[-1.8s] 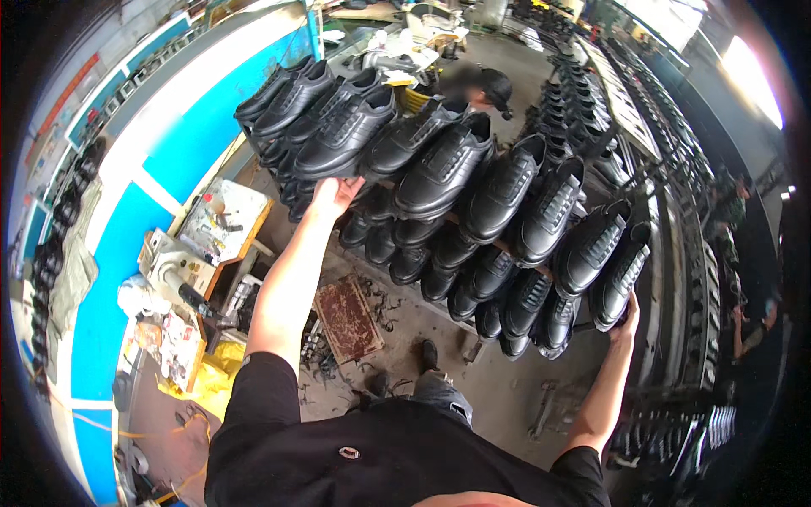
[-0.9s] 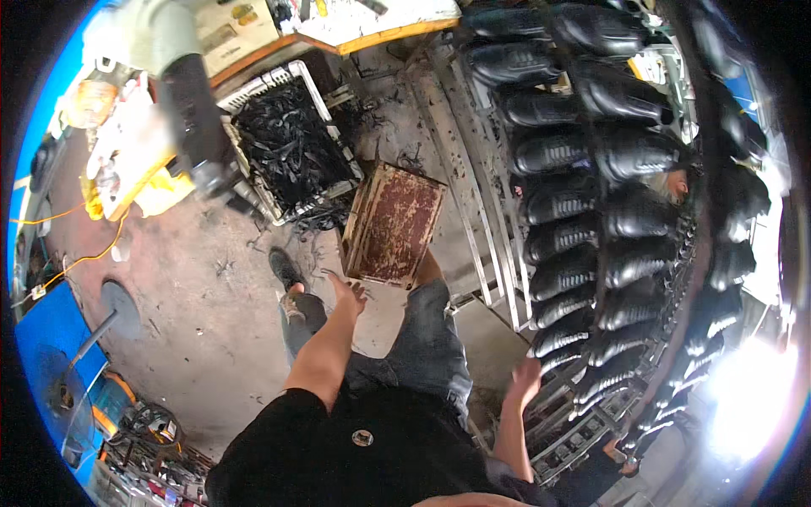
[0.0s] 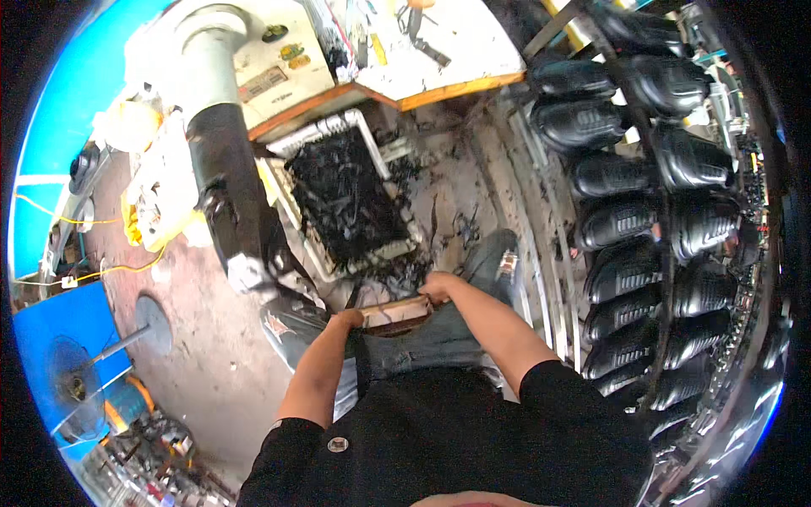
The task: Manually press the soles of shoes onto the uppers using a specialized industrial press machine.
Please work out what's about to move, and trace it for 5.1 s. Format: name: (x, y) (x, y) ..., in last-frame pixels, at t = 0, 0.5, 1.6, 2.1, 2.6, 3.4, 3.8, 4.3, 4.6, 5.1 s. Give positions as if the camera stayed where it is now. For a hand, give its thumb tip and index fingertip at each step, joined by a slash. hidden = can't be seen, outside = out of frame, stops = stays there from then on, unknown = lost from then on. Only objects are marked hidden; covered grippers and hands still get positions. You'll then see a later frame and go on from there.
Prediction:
black leather shoe: hidden hidden hidden hidden (605, 55) (372, 256) (438, 195) (399, 228) (368, 253) (368, 243)
left hand: (363, 318)/(362, 315) (364, 277)/(366, 267) (314, 283)/(312, 278) (341, 263)/(339, 252) (324, 283)/(321, 274) (312, 319)/(276, 256) (311, 323)/(298, 295) (275, 359)/(263, 335) (303, 323)/(258, 263) (300, 328)/(256, 274)
right hand: (413, 289)/(423, 286) (395, 240)/(395, 233) outside unknown

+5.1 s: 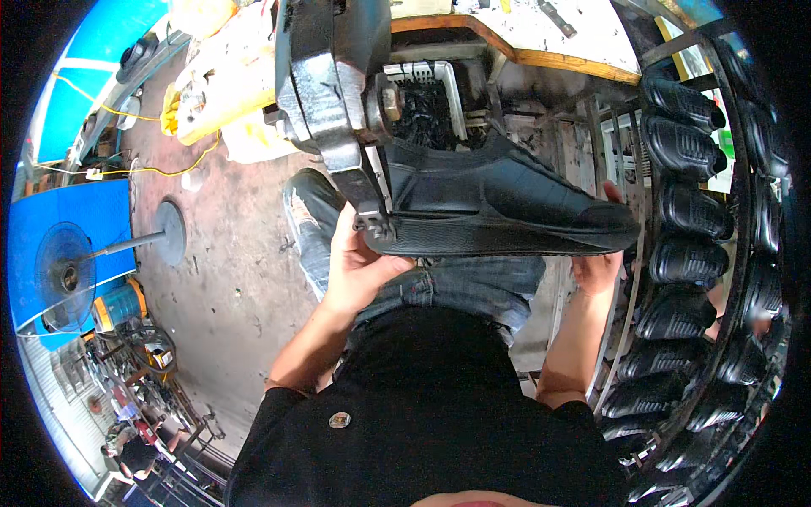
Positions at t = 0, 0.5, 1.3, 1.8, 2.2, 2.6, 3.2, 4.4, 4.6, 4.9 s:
black leather shoe: (494, 203) (433, 198) (374, 203) (423, 213) (419, 211) (457, 210) (483, 191) (406, 214) (414, 204) (440, 205)
left hand: (409, 268)/(373, 188) (325, 258)/(293, 186) (292, 240)/(256, 197) (407, 249)/(398, 184) (401, 261)/(391, 196) (402, 257)/(396, 185) (348, 235)/(346, 185) (387, 260)/(364, 170) (403, 268)/(358, 168) (420, 268)/(367, 168)
right hand: (586, 242)/(603, 185) (527, 240)/(547, 162) (427, 244)/(446, 169) (419, 245)/(433, 169) (440, 274)/(457, 180) (504, 250)/(523, 179) (569, 242)/(604, 130) (396, 270)/(408, 140) (423, 268)/(462, 166) (480, 260)/(496, 193)

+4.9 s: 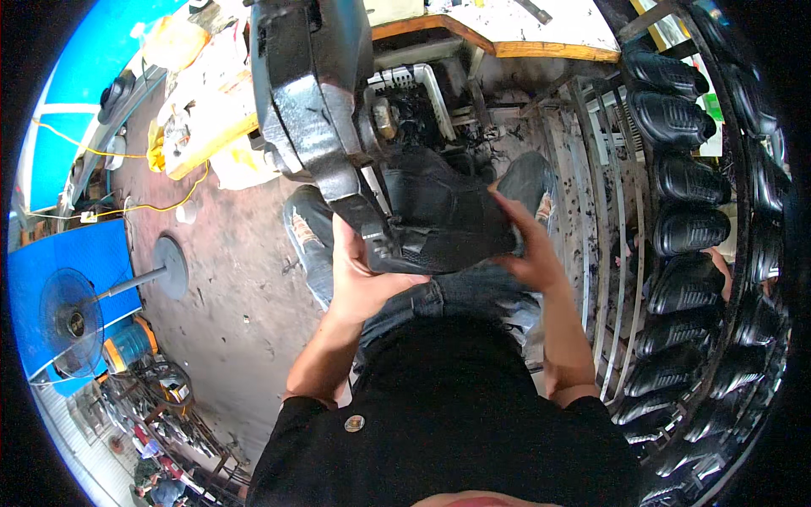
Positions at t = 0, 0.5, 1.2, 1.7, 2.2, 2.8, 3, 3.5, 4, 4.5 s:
black leather shoe: (441, 213) (429, 217) (443, 213) (443, 209) (457, 207) (432, 211) (388, 214) (461, 239) (519, 227) (494, 234)
left hand: (429, 279)/(364, 186) (398, 277)/(335, 196) (434, 282)/(393, 187) (420, 272)/(385, 194) (428, 269)/(383, 190) (365, 271)/(311, 201) (322, 277)/(286, 208) (412, 313)/(383, 258) (417, 301)/(386, 262) (419, 302)/(402, 263)
right hand: (487, 262)/(494, 193) (512, 253)/(506, 195) (479, 250)/(486, 198) (499, 242)/(502, 192) (537, 239)/(533, 187) (529, 249)/(514, 160) (493, 251)/(474, 172) (579, 157)/(510, 110) (600, 145)/(510, 97) (624, 168)/(539, 110)

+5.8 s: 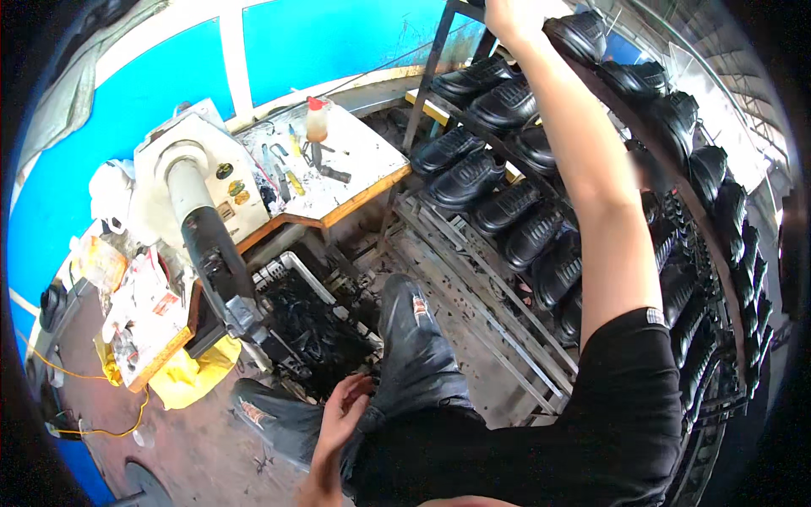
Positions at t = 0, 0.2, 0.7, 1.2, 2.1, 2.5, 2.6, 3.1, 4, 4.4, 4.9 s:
black leather shoe: (488, 31) (500, 1) hidden hidden hidden hidden hidden hidden hidden hidden hidden
black leather shoe: (577, 35) (555, 30) (550, 44) (369, 331) (339, 330) (310, 361) (302, 370) (293, 387) (343, 332) (298, 365) (293, 374)
left hand: (365, 398)/(360, 376) (356, 408)/(349, 386) (353, 383)/(348, 359) (328, 391)/(295, 351) (308, 403)/(258, 369) (291, 424)/(232, 383) (301, 425)/(235, 390) (313, 423)/(241, 397) (292, 407)/(256, 384) (262, 434)/(217, 397) (312, 410)/(245, 365)
right hand: outside (537, 36)/(550, 4) (546, 67)/(573, 37) (444, 300)/(431, 263) (426, 298)/(418, 243) (394, 319)/(380, 276) (380, 309)/(364, 276) (324, 378)/(326, 366) (414, 329)/(408, 265) (365, 353)/(351, 301) (328, 384)/(308, 339)

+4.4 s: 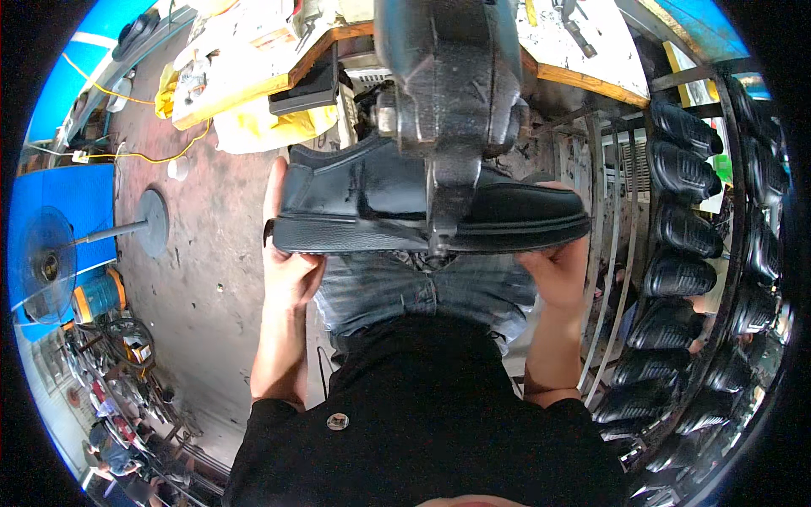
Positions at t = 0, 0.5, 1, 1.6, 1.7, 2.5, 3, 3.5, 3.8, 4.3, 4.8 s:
black leather shoe: (424, 203) (411, 211) (442, 222) (498, 210) (503, 205) (408, 212) (427, 226) (466, 217) (521, 212) (516, 218) (542, 208)
left hand: (310, 260)/(282, 170) (401, 275)/(362, 164) (428, 268)/(430, 200) (427, 263)/(416, 180) (418, 259)/(405, 173) (275, 238)/(244, 183) (410, 264)/(405, 179) (427, 276)/(393, 205) (428, 275)/(421, 213) (465, 277)/(445, 183) (434, 260)/(413, 192)
right hand: (513, 257)/(543, 184) (443, 255)/(468, 186) (453, 263)/(466, 182) (551, 252)/(575, 181) (568, 250)/(596, 176) (471, 271)/(505, 170) (432, 277)/(453, 157) (509, 266)/(527, 209) (593, 279)/(645, 200) (584, 274)/(606, 220) (613, 280)/(659, 203)

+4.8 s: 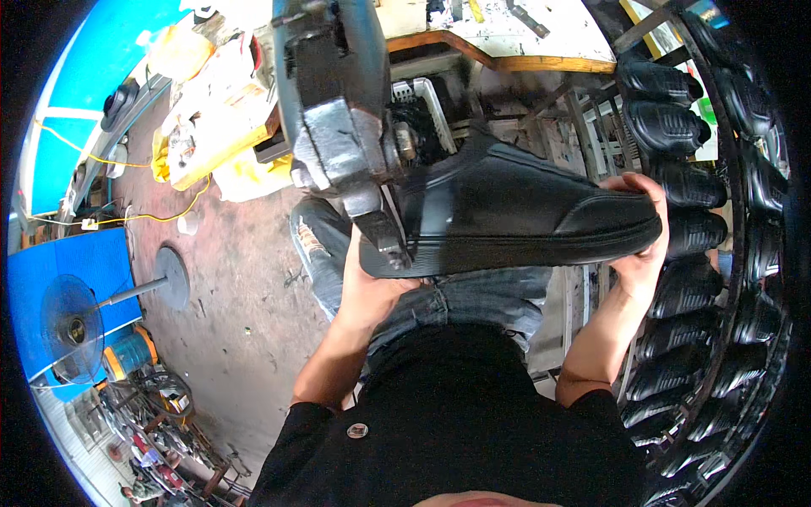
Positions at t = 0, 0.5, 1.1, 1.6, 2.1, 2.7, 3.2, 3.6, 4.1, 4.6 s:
black leather shoe: hidden hidden hidden (529, 237) (484, 226) (406, 238) (357, 242) (386, 255) (427, 237) (489, 214)
left hand: (421, 279)/(393, 220) (424, 274)/(423, 240) (423, 280)/(426, 248) (420, 277)/(398, 196) (408, 302)/(369, 217) (323, 305)/(290, 228) (313, 288)/(241, 236) (394, 286)/(376, 228) (394, 295)/(375, 225) (394, 275)/(378, 214)

